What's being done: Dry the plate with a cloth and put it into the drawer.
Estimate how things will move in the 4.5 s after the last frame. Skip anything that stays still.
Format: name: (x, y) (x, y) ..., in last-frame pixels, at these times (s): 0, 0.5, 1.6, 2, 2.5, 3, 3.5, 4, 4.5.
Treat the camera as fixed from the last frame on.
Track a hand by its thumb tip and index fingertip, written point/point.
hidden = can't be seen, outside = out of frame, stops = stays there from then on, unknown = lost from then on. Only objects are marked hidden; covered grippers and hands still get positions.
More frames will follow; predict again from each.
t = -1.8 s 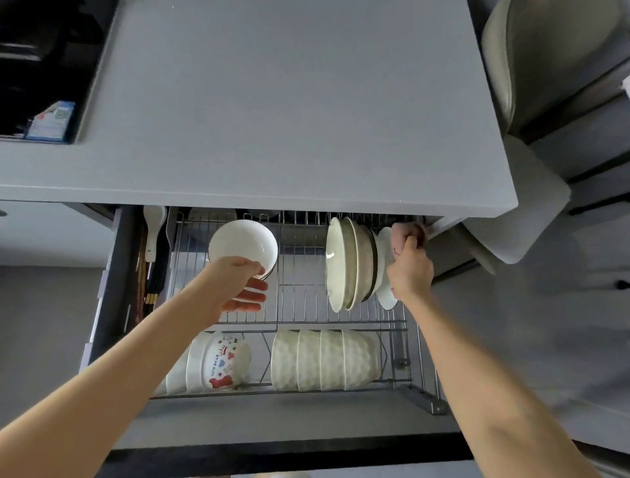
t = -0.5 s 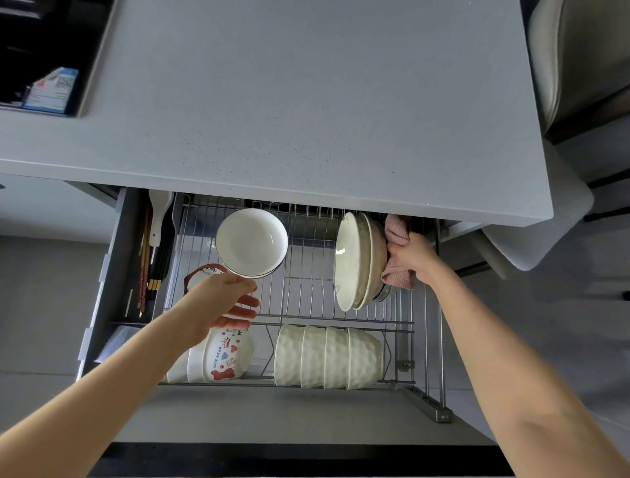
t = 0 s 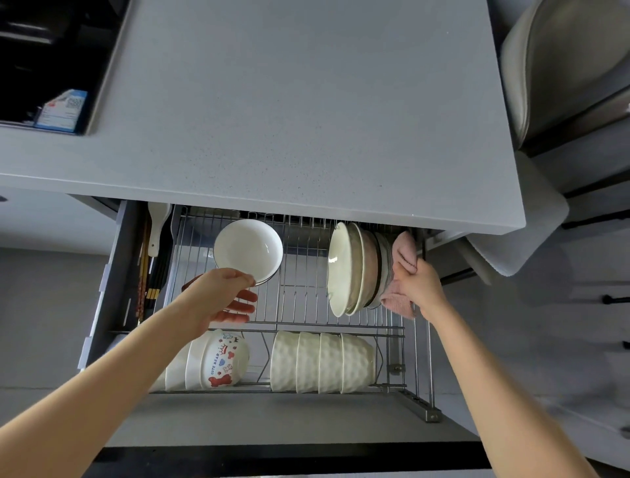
dusty pink textured cloth: (402, 274) (322, 277) hidden hidden hidden hidden hidden hidden hidden
left hand: (252, 281)/(257, 286) (245, 269)/(238, 248) unknown
right hand: (395, 262)/(395, 265) (306, 287)/(308, 238) unknown

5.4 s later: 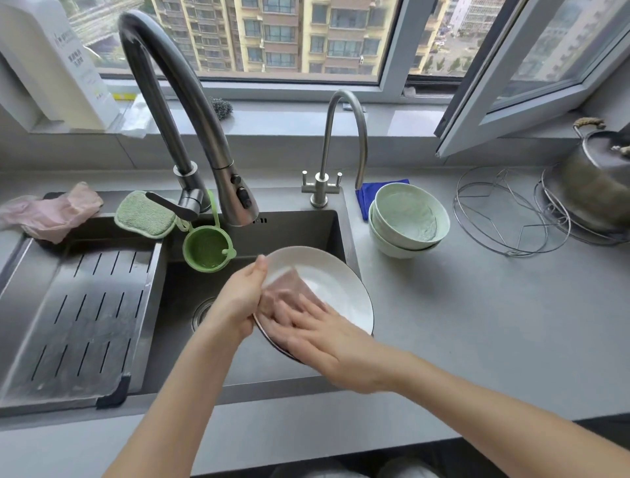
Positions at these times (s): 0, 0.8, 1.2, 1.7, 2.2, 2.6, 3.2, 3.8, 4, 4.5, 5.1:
white plate with dark rim: (315, 304) (320, 305) (317, 280) (336, 307) (346, 281) (349, 292) (353, 296) (358, 319) (360, 301) (405, 249) outside
dusty pink textured cloth: (286, 301) (360, 271) (369, 280) (382, 274) (402, 278) (399, 278) (361, 275) (354, 242) (391, 239) (458, 317) outside
left hand: (264, 253)/(286, 268) (270, 246)/(283, 269) (270, 268)/(277, 255) (294, 246)/(309, 255) (299, 262)/(315, 259) (304, 240)/(319, 244) (311, 235)/(327, 238) (324, 245)/(340, 256) (314, 236)/(331, 243) (340, 236)/(351, 232) (628, 412)/outside
right hand: (283, 334)/(257, 311) (343, 276)/(328, 267) (353, 289)/(356, 275) (364, 277)/(349, 269) (384, 293)/(386, 274) (377, 286)/(368, 277) (335, 283)/(362, 232) (360, 249)/(348, 221) (395, 229)/(367, 222) (505, 266)/(480, 236) outside

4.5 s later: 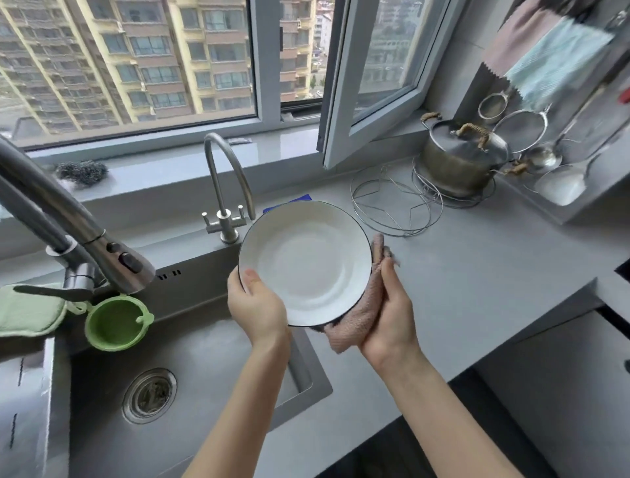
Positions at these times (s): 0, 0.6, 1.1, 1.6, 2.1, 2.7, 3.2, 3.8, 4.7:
white plate with dark rim: (305, 263) outside outside hidden hidden hidden hidden outside outside
dusty pink textured cloth: (362, 309) (561, 361) outside hidden hidden hidden outside outside outside
left hand: (244, 270)/(255, 262) (491, 337)/(508, 347) outside outside outside unknown
right hand: (382, 253)/(359, 234) (566, 385)/(534, 324) outside unknown

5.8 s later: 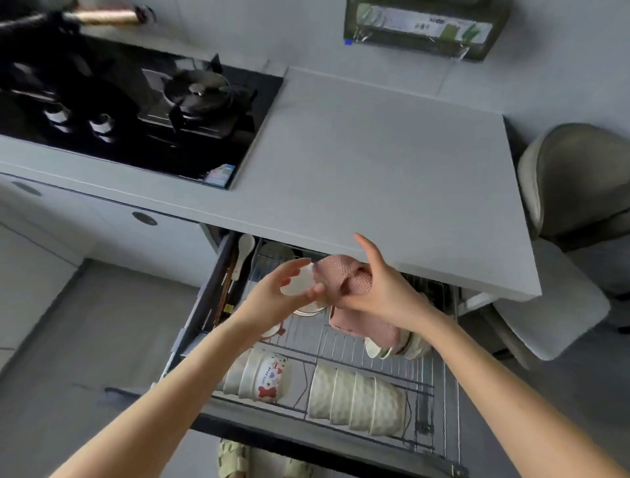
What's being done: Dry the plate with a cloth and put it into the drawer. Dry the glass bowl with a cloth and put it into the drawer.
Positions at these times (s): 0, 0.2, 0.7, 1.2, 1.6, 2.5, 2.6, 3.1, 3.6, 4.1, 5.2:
dusty pink textured cloth: (351, 293) (222, 272) outside outside outside outside outside outside outside hidden hidden
left hand: (327, 284)/(316, 261) (207, 268)/(215, 268) outside outside outside outside outside outside unknown
right hand: (327, 303)/(352, 232) (187, 289)/(206, 188) outside outside outside outside outside outside outside unknown

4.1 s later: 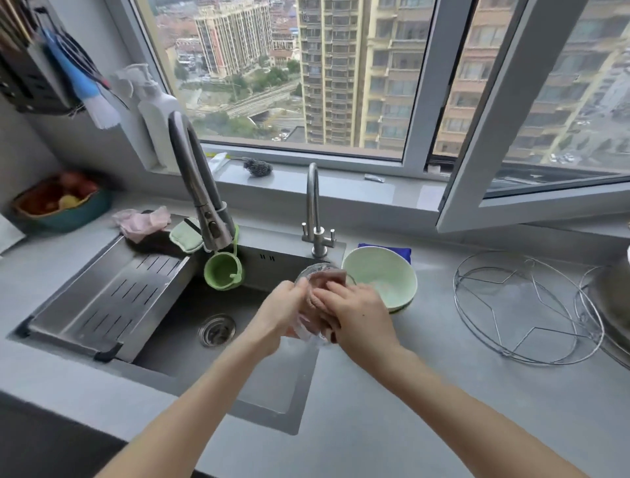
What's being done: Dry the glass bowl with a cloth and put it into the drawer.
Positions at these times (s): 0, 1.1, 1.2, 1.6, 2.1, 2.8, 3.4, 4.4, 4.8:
dusty pink textured cloth: (322, 299) (318, 304) (313, 291) (256, 335) (291, 350) (314, 329) (296, 326) (303, 330) (334, 324)
textured glass bowl: (320, 301) (249, 318) (255, 320) (247, 327) (265, 320) (281, 341) (285, 323) (294, 346) (315, 316)
left hand: (307, 277)/(315, 298) (242, 284)/(252, 299) (248, 285)/(257, 301) (257, 287)/(260, 311) (262, 285)/(272, 299) (294, 291)/(299, 301) (287, 280)/(297, 302) (302, 305)/(319, 329) (306, 341)/(324, 335)
right hand: (325, 307)/(315, 298) (322, 273)/(330, 297) (333, 268)/(324, 284) (245, 344)/(264, 283) (281, 330)/(294, 323) (299, 320)/(338, 305) (266, 349)/(287, 286) (269, 367)/(296, 373) (346, 328)/(336, 322)

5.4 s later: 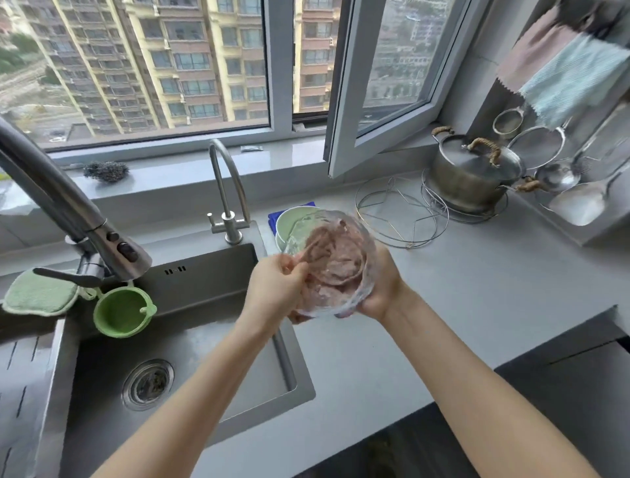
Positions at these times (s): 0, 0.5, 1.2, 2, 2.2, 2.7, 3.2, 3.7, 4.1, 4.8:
dusty pink textured cloth: (335, 261) (434, 318) outside hidden hidden hidden hidden hidden hidden outside
textured glass bowl: (330, 263) (397, 287) outside hidden hidden hidden hidden hidden outside outside
left hand: (302, 262)/(304, 278) (344, 274)/(352, 279) outside unknown
right hand: (340, 224)/(306, 237) (426, 303)/(428, 280) outside unknown

